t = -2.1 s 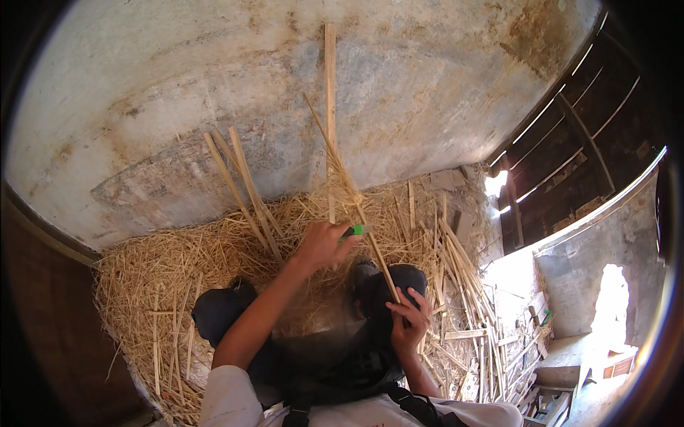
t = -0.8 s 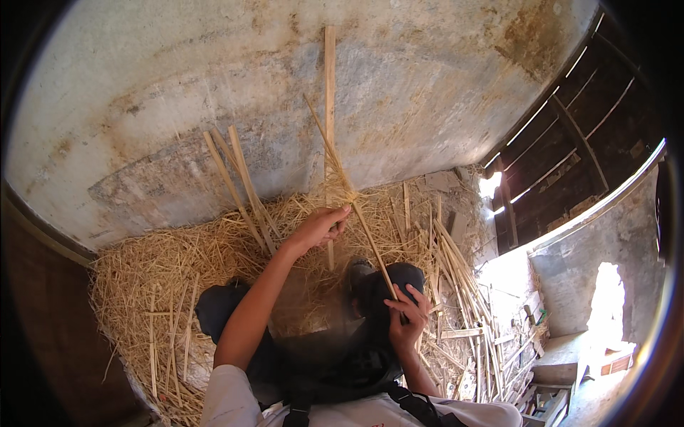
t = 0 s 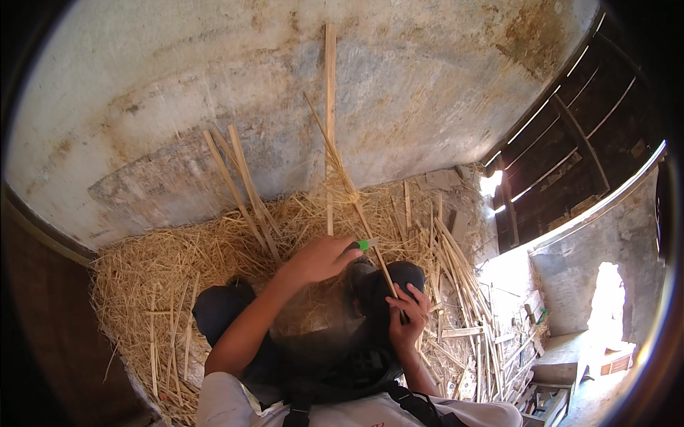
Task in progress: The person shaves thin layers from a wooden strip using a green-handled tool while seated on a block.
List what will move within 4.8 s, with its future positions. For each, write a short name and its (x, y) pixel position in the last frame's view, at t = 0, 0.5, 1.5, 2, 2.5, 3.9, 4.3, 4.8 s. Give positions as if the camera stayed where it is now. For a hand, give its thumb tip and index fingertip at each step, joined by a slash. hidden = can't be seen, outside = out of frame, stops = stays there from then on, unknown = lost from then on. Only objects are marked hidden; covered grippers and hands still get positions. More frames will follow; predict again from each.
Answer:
green-handled utility knife: (360, 246) (363, 245) (360, 235) (356, 229) (335, 218) (326, 221) (312, 213) (298, 208)
thin wooden strip with attached shavings: (356, 204) (357, 204) (356, 201) (358, 202) (362, 198) (330, 203) (319, 192) (304, 181)
left hand: (361, 252)/(352, 244) (365, 251)/(356, 240) (360, 238)/(350, 231) (355, 230)/(347, 221) (345, 224)/(327, 229) (339, 227)/(339, 232) (328, 218)/(337, 223) (314, 210)/(327, 208)
right hand: (394, 306)/(389, 301) (394, 306)/(389, 303) (394, 306)/(390, 303) (393, 306)/(389, 304) (403, 301)/(402, 294) (367, 311)/(372, 286) (371, 310)/(373, 288) (376, 309)/(372, 290)

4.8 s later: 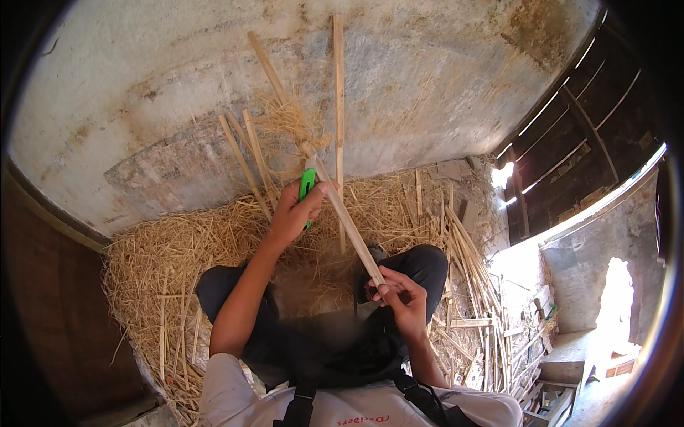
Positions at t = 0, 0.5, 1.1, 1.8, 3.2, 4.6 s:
green-handled utility knife: (308, 184) (324, 199) (330, 205) (326, 198) (337, 203) (365, 225)
thin wooden strip with attached shavings: (314, 160) (328, 166) (332, 166) (332, 171) (343, 177) (356, 183)
left hand: (323, 185)/(335, 185) (337, 204)/(342, 211) (353, 213)/(350, 210) (353, 208)/(349, 206) (355, 207)/(352, 213) (367, 232)/(357, 226)
right hand: (382, 286)/(379, 268) (381, 280)/(357, 284) (387, 277)/(374, 275) (384, 278)/(375, 274) (395, 281)/(385, 276) (396, 283)/(398, 268)

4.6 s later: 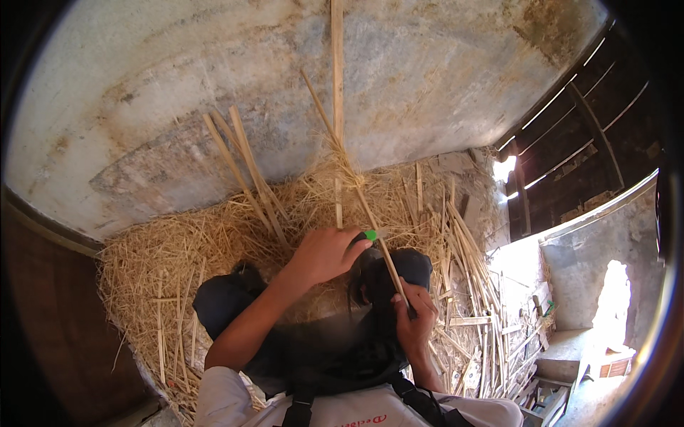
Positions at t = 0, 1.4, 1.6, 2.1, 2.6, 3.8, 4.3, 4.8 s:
green-handled utility knife: (367, 236) (360, 218) (362, 224) (368, 223) (363, 217) (361, 216) (358, 211) (355, 207)
left hand: (369, 244)/(357, 236) (363, 228)/(356, 216) (363, 232)/(357, 221) (367, 232)/(360, 218) (363, 225)/(354, 215) (360, 216)/(349, 209) (361, 221)/(351, 211) (358, 214)/(347, 206)

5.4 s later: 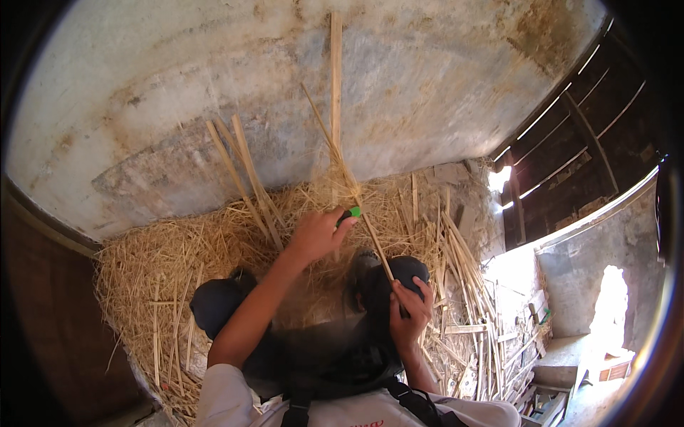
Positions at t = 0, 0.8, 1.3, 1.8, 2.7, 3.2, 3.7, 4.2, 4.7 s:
green-handled utility knife: (352, 213) (349, 208) (345, 204) (352, 219) (327, 190) (366, 251) (362, 237) (373, 263) (370, 259)
left hand: (355, 222)/(342, 220) (352, 217)/(339, 214) (350, 214)/(337, 214) (352, 219)/(340, 219) (325, 185)/(327, 212) (366, 253)/(356, 265) (366, 251)/(351, 245) (371, 270)/(356, 260) (370, 265)/(352, 251)
right hand: (397, 295)/(396, 283) (396, 295)/(395, 284) (395, 295)/(394, 286) (396, 296)/(395, 285) (394, 297)/(392, 287) (395, 297)/(394, 286) (395, 299)/(395, 296) stops

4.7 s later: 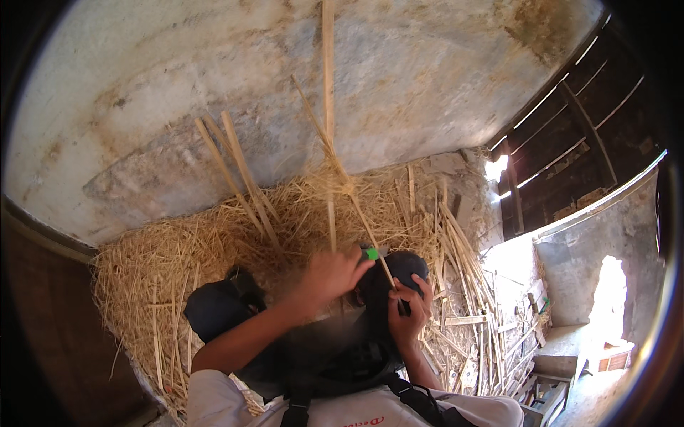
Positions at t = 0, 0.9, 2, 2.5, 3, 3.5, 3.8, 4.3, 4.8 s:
green-handled utility knife: (369, 254) (352, 221) (365, 236) (341, 200) (345, 210) (358, 231) (344, 202) (352, 222) (351, 230)
left hand: (368, 260)/(350, 246) (358, 236)/(340, 232) (364, 243)/(349, 234) (349, 214)/(333, 214) (352, 220)/(334, 219) (358, 234)/(341, 232) (350, 214)/(332, 215) (352, 224)/(336, 224) (355, 236)/(338, 231)

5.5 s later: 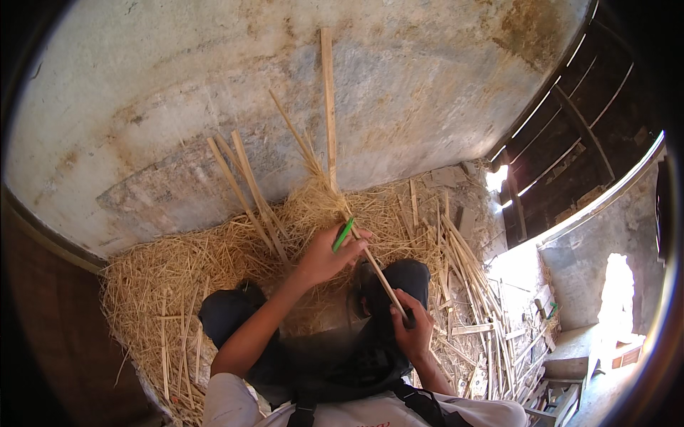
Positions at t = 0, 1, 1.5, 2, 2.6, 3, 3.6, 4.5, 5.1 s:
green-handled utility knife: (343, 234) (356, 259) (354, 257) (333, 256) (331, 256) (333, 265) (335, 262) (325, 254) (345, 265)
thin wooden strip with attached shavings: (342, 207) (485, 294) (436, 349) (422, 352) (428, 358) (434, 370) (428, 364) (403, 230) (334, 219)
left hand: (362, 244)/(362, 240) (366, 267)/(349, 260) (362, 265)/(345, 258) (341, 263)/(323, 259) (335, 262)/(322, 259) (330, 272)/(322, 266) (342, 270)/(325, 269) (329, 262)/(322, 259) (347, 275)/(337, 263)
right hand: (393, 309)/(397, 294) (521, 321)/(517, 309) (476, 355)/(467, 350) (464, 359)/(457, 350) (465, 374)/(459, 366) (467, 392)/(462, 386) (462, 378)/(462, 370) (432, 337)/(435, 323) (380, 301)/(381, 287)

